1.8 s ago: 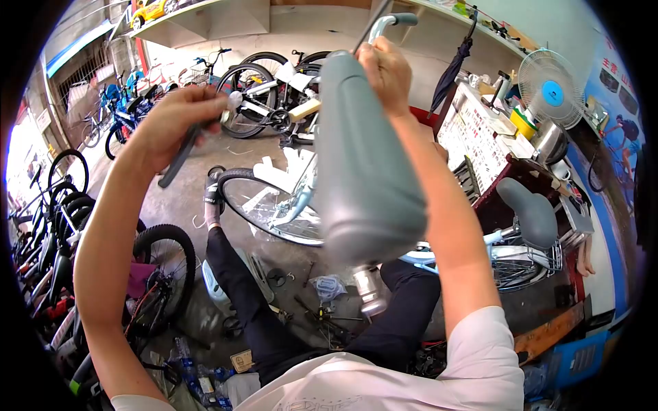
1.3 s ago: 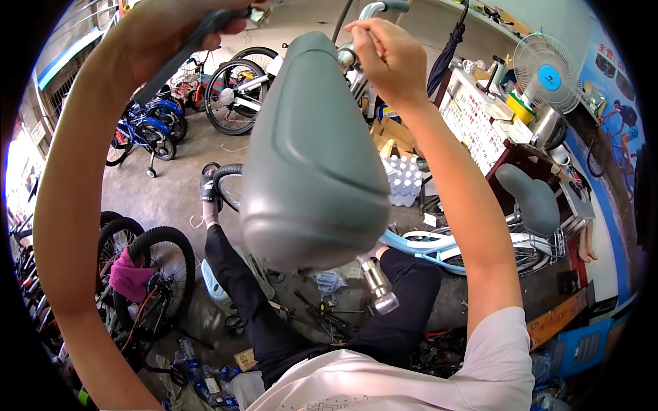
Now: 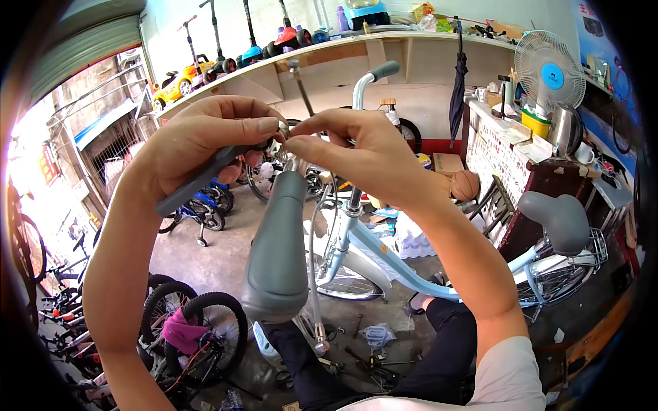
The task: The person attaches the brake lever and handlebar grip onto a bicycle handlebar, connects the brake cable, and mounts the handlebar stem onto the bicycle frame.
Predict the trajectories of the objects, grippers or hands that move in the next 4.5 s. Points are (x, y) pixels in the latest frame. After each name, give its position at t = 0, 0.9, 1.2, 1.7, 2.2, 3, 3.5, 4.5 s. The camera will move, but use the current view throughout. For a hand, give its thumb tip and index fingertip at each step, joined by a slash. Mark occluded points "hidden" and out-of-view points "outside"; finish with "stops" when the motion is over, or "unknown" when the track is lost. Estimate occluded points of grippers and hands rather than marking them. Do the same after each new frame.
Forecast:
grey brake lever with metal clamp: (218, 164) (240, 203) (239, 206) (240, 202) (290, 200) (274, 199) (267, 210) (282, 215)
left hand: (274, 119)/(277, 127) (293, 144)/(291, 159) (287, 143)/(296, 159) (248, 191)/(260, 136) (281, 196)/(278, 158) (284, 192)/(290, 188) (285, 195)/(293, 196) (267, 194)/(264, 170)
right hand: (296, 150)/(302, 142) (310, 186)/(314, 187) (315, 177)/(299, 201) (319, 175)/(307, 197) (322, 184)/(305, 197) (356, 169)/(360, 206) (343, 174)/(335, 205) (331, 183)/(311, 209)

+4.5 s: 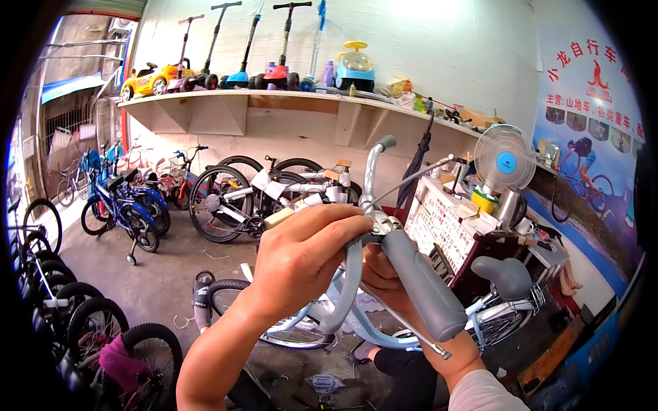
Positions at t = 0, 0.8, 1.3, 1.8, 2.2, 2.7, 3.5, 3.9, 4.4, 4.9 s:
grey brake lever with metal clamp: (355, 262) (349, 255) (344, 260) (367, 256) (374, 260) (345, 251) (364, 259) (373, 263) (380, 265) (349, 279)
left hand: (348, 240)/(366, 219) (337, 250)/(348, 206) (362, 326)/(335, 286) (376, 320)/(393, 286) (343, 258)/(355, 215) (339, 240)/(353, 220) (346, 248)/(358, 231) (363, 311)/(378, 296) (357, 309)/(365, 288) (359, 259)/(393, 215)
right hand: (396, 239)/(375, 258) (396, 239)/(364, 245) (384, 242)/(366, 252) (383, 234)/(361, 245) (390, 233)/(382, 253) (388, 233)/(365, 241) (395, 241)/(385, 258) (387, 247)/(383, 270) (391, 254)/(369, 260) (391, 236)/(381, 257)

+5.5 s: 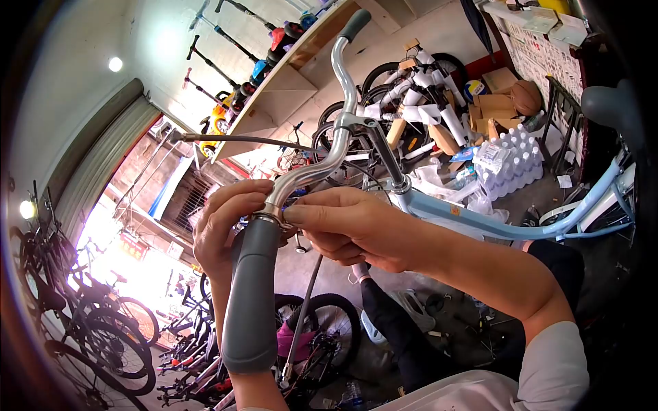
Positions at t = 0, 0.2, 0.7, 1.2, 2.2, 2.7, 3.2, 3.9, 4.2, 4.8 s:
grey brake lever with metal clamp: (236, 247) (237, 245) (237, 246) (237, 237) (239, 251) (240, 258) (241, 259) (242, 268) (240, 262) (239, 240)
small silver bolt: hidden hidden hidden hidden hidden hidden hidden (311, 219) (293, 221) (286, 214)
right hand: (292, 208)/(298, 238) (292, 209)/(296, 236) (291, 209)/(297, 237) (469, 186)/(461, 201) (487, 294)/(488, 287) (477, 297)/(479, 292) (442, 229)/(438, 225) (329, 214)/(328, 203) (308, 216)/(307, 203) (297, 222)/(309, 208)

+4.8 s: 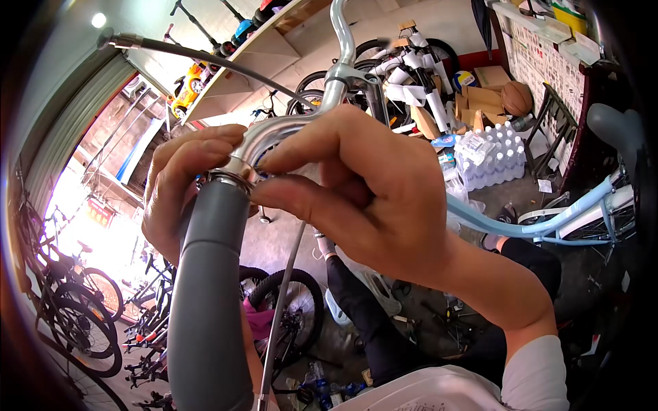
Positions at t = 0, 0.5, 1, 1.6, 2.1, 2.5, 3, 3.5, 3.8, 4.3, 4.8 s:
grey brake lever with metal clamp: (189, 212) (189, 211) (191, 215) (194, 220) (240, 264) (251, 255) (241, 248) (253, 250) (248, 253) (252, 253) (292, 218)
left hand: (257, 180)/(219, 154) (220, 175)/(218, 145) (207, 176)/(216, 142) (271, 181)/(226, 146) (253, 208)/(225, 152) (247, 219)/(192, 158) (227, 211)/(194, 189) (239, 217)/(204, 194) (234, 218)/(197, 194) (230, 209)/(199, 188) (368, 213)/(373, 217)
right hand: (273, 190)/(291, 171) (272, 189)/(300, 171) (278, 196)/(290, 179) (275, 202)/(290, 171) (274, 193)/(294, 175) (252, 218)/(260, 174) (327, 187)/(361, 148) (292, 225)/(299, 168) (288, 202)/(293, 173) (282, 205)/(287, 180) (279, 200)/(278, 171)

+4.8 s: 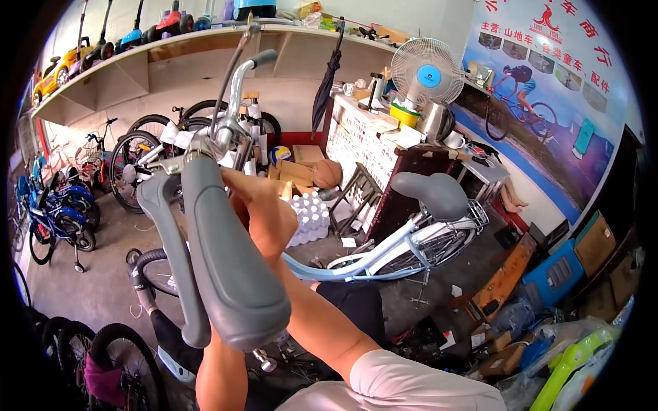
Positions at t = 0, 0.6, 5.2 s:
grey brake lever with metal clamp: (172, 234) (178, 235) (249, 141)
right hand: (198, 201)/(222, 173) (191, 199)/(212, 178) (210, 172)/(235, 152)

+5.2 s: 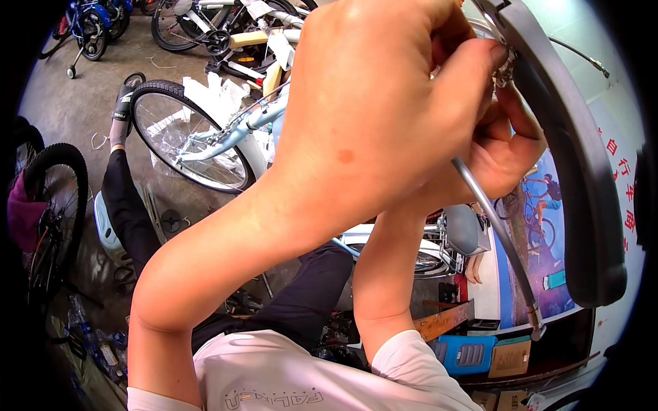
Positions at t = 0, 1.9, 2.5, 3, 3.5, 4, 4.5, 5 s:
grey brake lever with metal clamp: (569, 118) (571, 118) (574, 119) (560, 100) (569, 98) (574, 93) (564, 102) (572, 110)
small silver bolt: (497, 88) (496, 91) (495, 90) hidden hidden hidden (494, 67) (502, 74)
right hand: (474, 65)/(503, 81) (482, 68)/(508, 92) (465, 73)/(502, 90) (464, 57)/(472, 46) (501, 105)/(500, 82) (506, 80)/(502, 61) (522, 84)/(521, 67) (521, 88)/(521, 72)

